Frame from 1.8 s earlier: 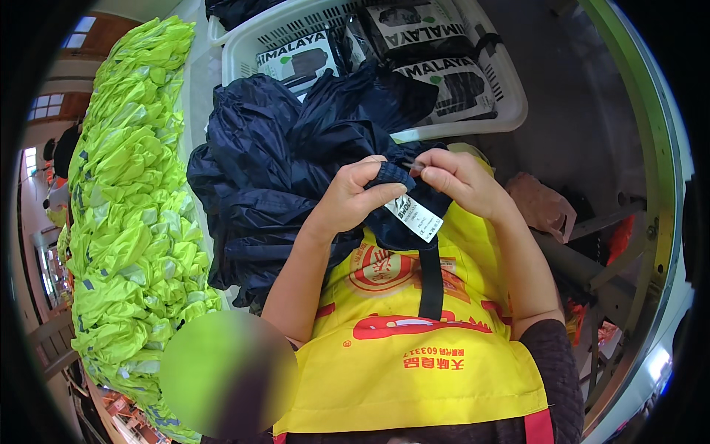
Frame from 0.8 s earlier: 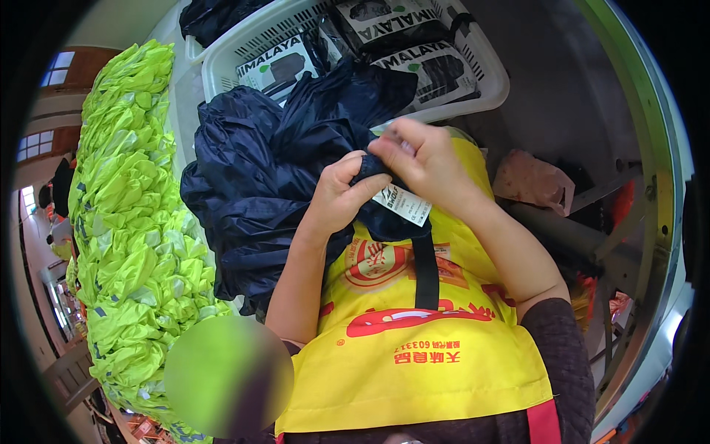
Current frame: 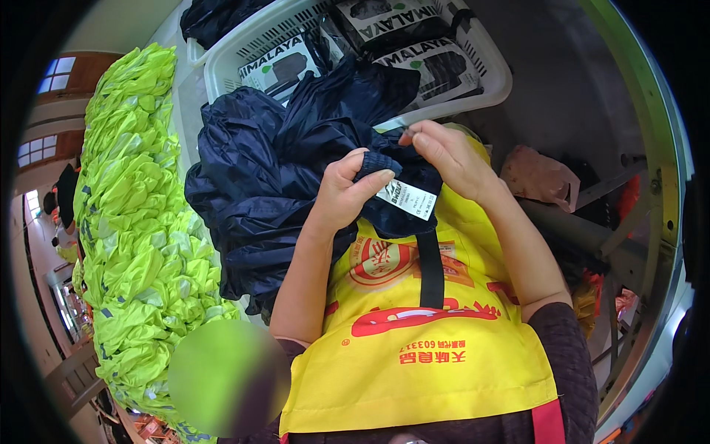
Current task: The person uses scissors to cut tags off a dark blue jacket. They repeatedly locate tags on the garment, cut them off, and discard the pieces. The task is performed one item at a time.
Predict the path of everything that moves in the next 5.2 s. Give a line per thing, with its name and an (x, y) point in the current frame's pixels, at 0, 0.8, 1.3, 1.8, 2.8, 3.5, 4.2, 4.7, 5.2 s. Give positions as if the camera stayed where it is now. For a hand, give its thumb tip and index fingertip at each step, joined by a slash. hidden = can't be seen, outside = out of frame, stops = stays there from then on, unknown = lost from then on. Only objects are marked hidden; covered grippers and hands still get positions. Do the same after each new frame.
small metal thread snips: (408, 134) (381, 162) (413, 121) (445, 117) hidden (429, 158) (451, 120) (413, 136) (446, 93)
dark blue garment with white tag: (342, 144) (341, 149) (361, 159) (336, 183) (349, 194) (364, 173) (354, 178) (338, 169) (346, 131)
left hand: (390, 178)/(390, 175) (379, 189)/(384, 184) (348, 181)/(352, 166) (279, 230)/(288, 214) (292, 228)/(300, 210) (364, 228)/(357, 194) (308, 189)/(322, 180) (296, 168)/(304, 175) (340, 80)/(329, 81)
right hand: (415, 139)/(407, 143) (392, 159)/(396, 159) (413, 145)/(418, 115) (440, 127)/(440, 113) (442, 148)/(435, 143) (415, 177)/(414, 168) (449, 107)/(444, 125) (394, 152)/(401, 118) (419, 112)/(435, 111)

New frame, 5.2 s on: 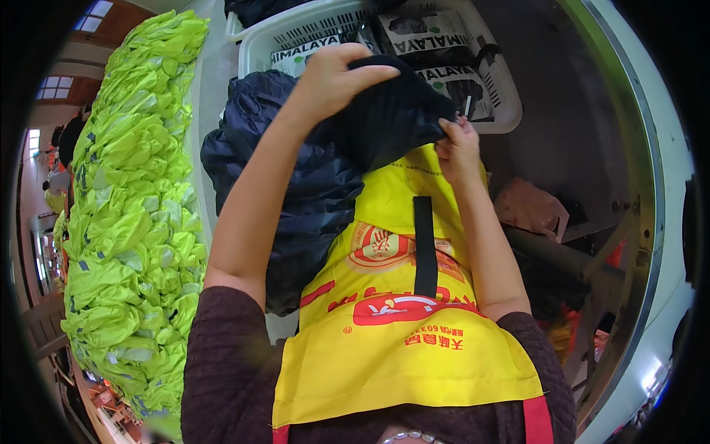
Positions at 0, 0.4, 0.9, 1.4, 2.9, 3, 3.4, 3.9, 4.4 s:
small metal thread snips: (466, 111) (485, 133) (469, 153) (469, 161) hidden hidden (460, 195) (491, 177) (337, 183)
dark blue garment with white tag: (377, 124) (411, 170) (410, 181) (411, 183) (412, 181) (412, 180) (414, 180) (430, 193) (434, 172)
dark blue garment with white tag: (377, 97) (377, 97) (377, 97) (377, 97) (353, 100) (355, 97) (363, 96) (323, 126) (332, 152)
left hand: (388, 77)/(376, 76) (450, 258)/(448, 247) (369, 202)/(375, 172) (338, 157)/(330, 148) (335, 148)/(329, 148) (334, 139)/(328, 140) (343, 95)/(342, 94) (380, 241)/(363, 231) (414, 244)/(426, 230)
right hand: (440, 123)/(454, 125) (473, 136)/(471, 144) (444, 165)/(445, 157) (445, 173)/(447, 164) (434, 209)/(449, 209) (433, 211)/(450, 213) (432, 209)/(450, 211) (472, 179)/(469, 181) (342, 203)/(350, 181)

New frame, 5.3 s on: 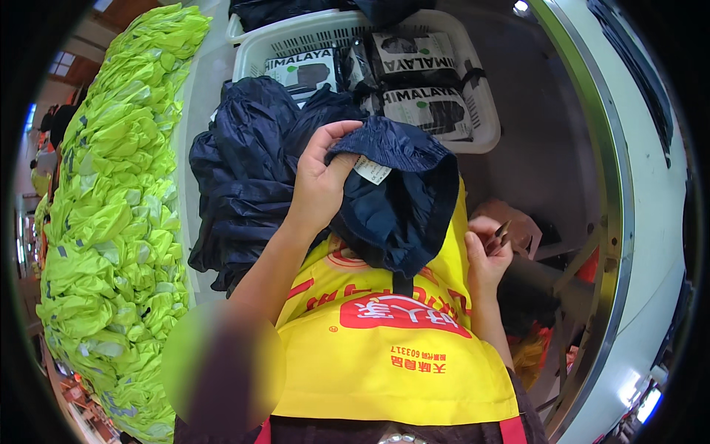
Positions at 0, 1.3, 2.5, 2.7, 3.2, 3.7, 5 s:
small metal thread snips: (497, 238) (449, 132) (428, 157) (424, 162) (444, 167) (444, 151) (412, 202)
left hand: (355, 151)/(358, 126) (396, 227)/(392, 228) (396, 180)/(397, 181) (401, 182)/(398, 180) (404, 193)/(383, 194) (396, 201)/(393, 199) (394, 214)/(396, 209)
right hand: (463, 236)/(474, 225) (417, 156)/(426, 149) (412, 177)/(394, 163) (396, 175)/(384, 164) (415, 162)/(403, 162) (407, 161)/(402, 159) (417, 210)/(411, 212)

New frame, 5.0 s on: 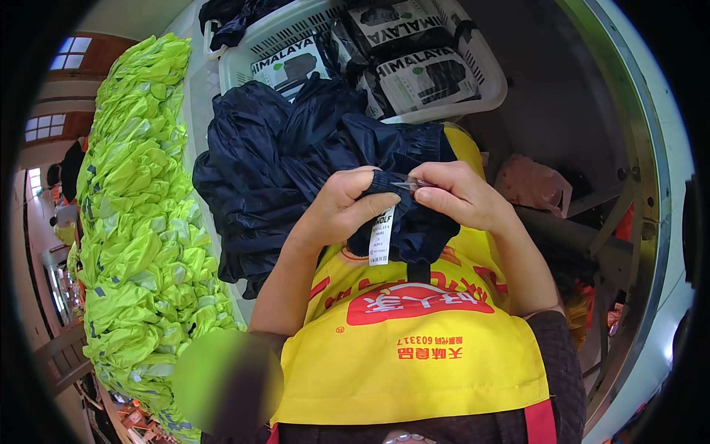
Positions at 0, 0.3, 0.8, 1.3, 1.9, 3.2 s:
small metal thread snips: (412, 184) (399, 182) (395, 183) (400, 182) (407, 183) (414, 133)
dark blue garment with white tag: (383, 186) (383, 190) (387, 198) (386, 200) (387, 199) (368, 191)
left hand: (394, 201)/(395, 195) (396, 208)/(397, 199) (400, 215)/(399, 204) (404, 206)/(408, 195) (395, 215)/(396, 209) (345, 224)/(344, 207)
right hand: (416, 194)/(414, 194) (412, 191)/(412, 193) (404, 193)/(415, 194) (387, 183)/(398, 167) (414, 191)/(418, 195) (401, 146)/(410, 136)

